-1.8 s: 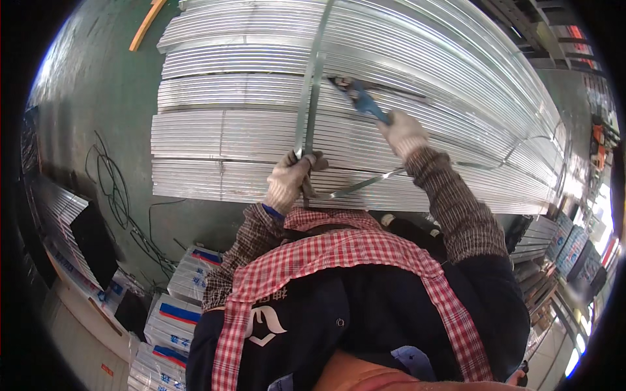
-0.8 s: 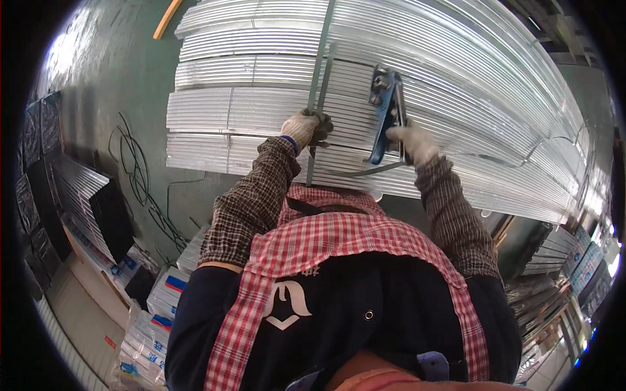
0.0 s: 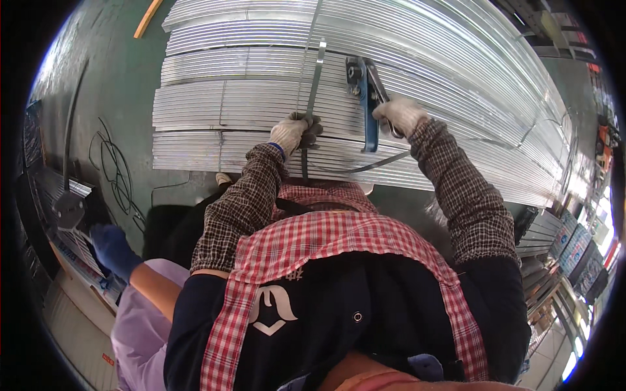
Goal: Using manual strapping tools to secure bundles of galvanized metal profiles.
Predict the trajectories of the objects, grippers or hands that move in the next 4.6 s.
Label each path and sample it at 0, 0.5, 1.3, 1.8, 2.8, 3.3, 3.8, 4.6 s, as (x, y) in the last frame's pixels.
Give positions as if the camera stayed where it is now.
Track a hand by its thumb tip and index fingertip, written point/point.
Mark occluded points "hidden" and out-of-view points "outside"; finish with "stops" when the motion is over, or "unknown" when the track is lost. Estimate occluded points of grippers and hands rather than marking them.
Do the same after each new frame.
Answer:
blue manual strapping tensioner: (368, 98) (372, 75) (347, 127) (345, 120) (325, 113) (329, 108) (323, 120) (331, 127)
green plastic strap: (310, 103) (311, 105) (305, 104) (323, 111) (295, 91) (323, 88) (318, 54) (304, 91)
left hand: (312, 119)/(315, 118) (313, 119)/(317, 120) (310, 118)/(312, 117) (325, 131)/(325, 131) (300, 128)/(304, 136) (301, 77)/(309, 69) (319, 6)/(328, 10) (301, 112)/(297, 100)
right hand: (377, 112)/(379, 119) (375, 100)/(387, 101) (346, 159)/(354, 160) (338, 149)/(349, 152) (317, 141)/(330, 134) (315, 125)/(305, 121) (346, 169)/(339, 167) (335, 166)/(336, 162)

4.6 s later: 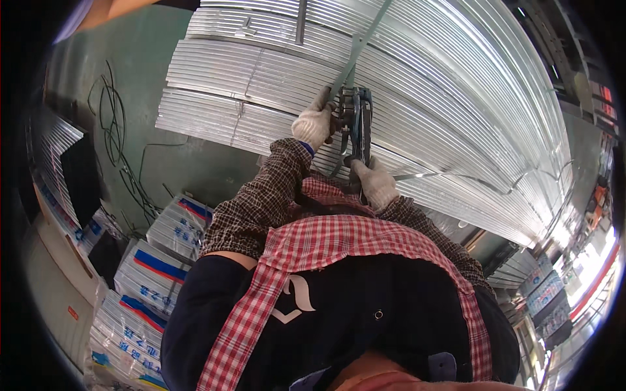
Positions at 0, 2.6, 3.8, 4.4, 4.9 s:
blue manual strapping tensioner: (358, 127) (361, 123) (372, 119) (375, 111) (374, 112)
green plastic strap: (340, 83) (371, 72) (380, 73) (373, 96) (372, 100)
left hand: (332, 105)/(330, 90) (363, 163)/(364, 162) (361, 171)/(366, 173) (372, 166)/(372, 168) (376, 162)/(373, 168)
right hand: (353, 168)/(353, 163) (343, 165)/(350, 144) (387, 121)/(389, 113) (413, 82)/(410, 83) (413, 72)/(414, 66)

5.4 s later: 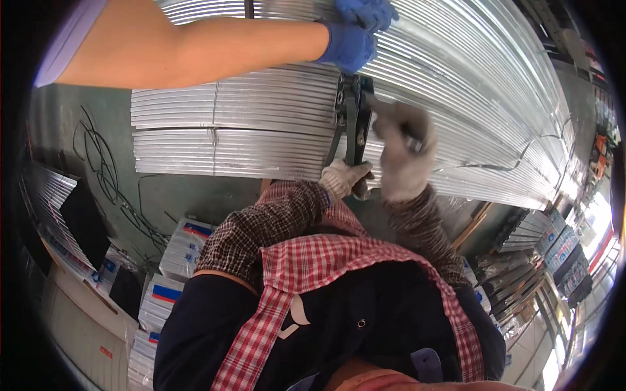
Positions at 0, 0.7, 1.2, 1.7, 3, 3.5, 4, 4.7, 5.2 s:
blue manual strapping tensioner: (356, 112) (356, 108) (354, 108) (356, 107) (358, 105) (357, 95) (344, 114) stops
green plastic strap: (351, 103) (353, 65) (354, 59) (353, 58) (354, 56) (359, 54) (344, 32) stops
left hand: (371, 167)/(367, 174) (356, 160)/(361, 164) (366, 159)/(362, 165) (361, 177)/(360, 178) (370, 181)/(366, 185) (361, 180)/(356, 168) (330, 59)/(309, 57) (324, 60)/(323, 50) (341, 20)/(324, 30)
right hand: (384, 121)/(389, 100) (372, 144)/(377, 138) (374, 116)/(376, 104) (363, 153)/(376, 146) (365, 152)/(370, 140) (359, 140)/(374, 112) (418, 105)/(435, 96) stops

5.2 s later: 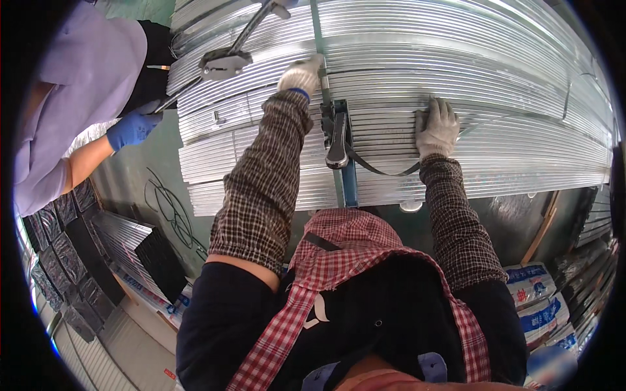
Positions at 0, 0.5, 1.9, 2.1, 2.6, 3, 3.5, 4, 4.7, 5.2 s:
left hand: (319, 60)/(314, 73) (313, 66)/(307, 79) (323, 99)/(326, 96) (327, 100)/(327, 93) (339, 93)/(336, 86) (331, 96)/(332, 88) (326, 96)/(329, 88) (327, 96)/(331, 89) (324, 93)/(328, 83) (327, 91)/(328, 83)
right hand: (422, 112)/(434, 98) (417, 110)/(430, 95) (414, 124)/(422, 107) (416, 126)/(425, 109) (417, 127)/(427, 108) (415, 125)/(424, 106) stops

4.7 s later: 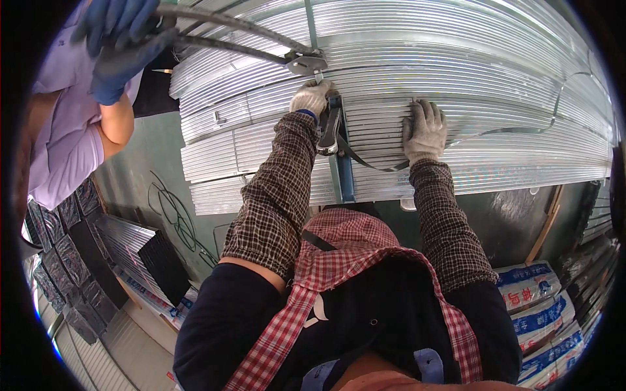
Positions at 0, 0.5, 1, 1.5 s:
green plastic strap: (319, 78) (319, 78) (329, 91) (329, 91)
left hand: (322, 93)/(326, 82) (325, 90)/(326, 83) (271, 211)/(271, 202) (292, 278)/(290, 270)
right hand: (409, 118)/(416, 103) (409, 117)/(417, 101) (408, 116)/(416, 98) (425, 172)/(428, 156)

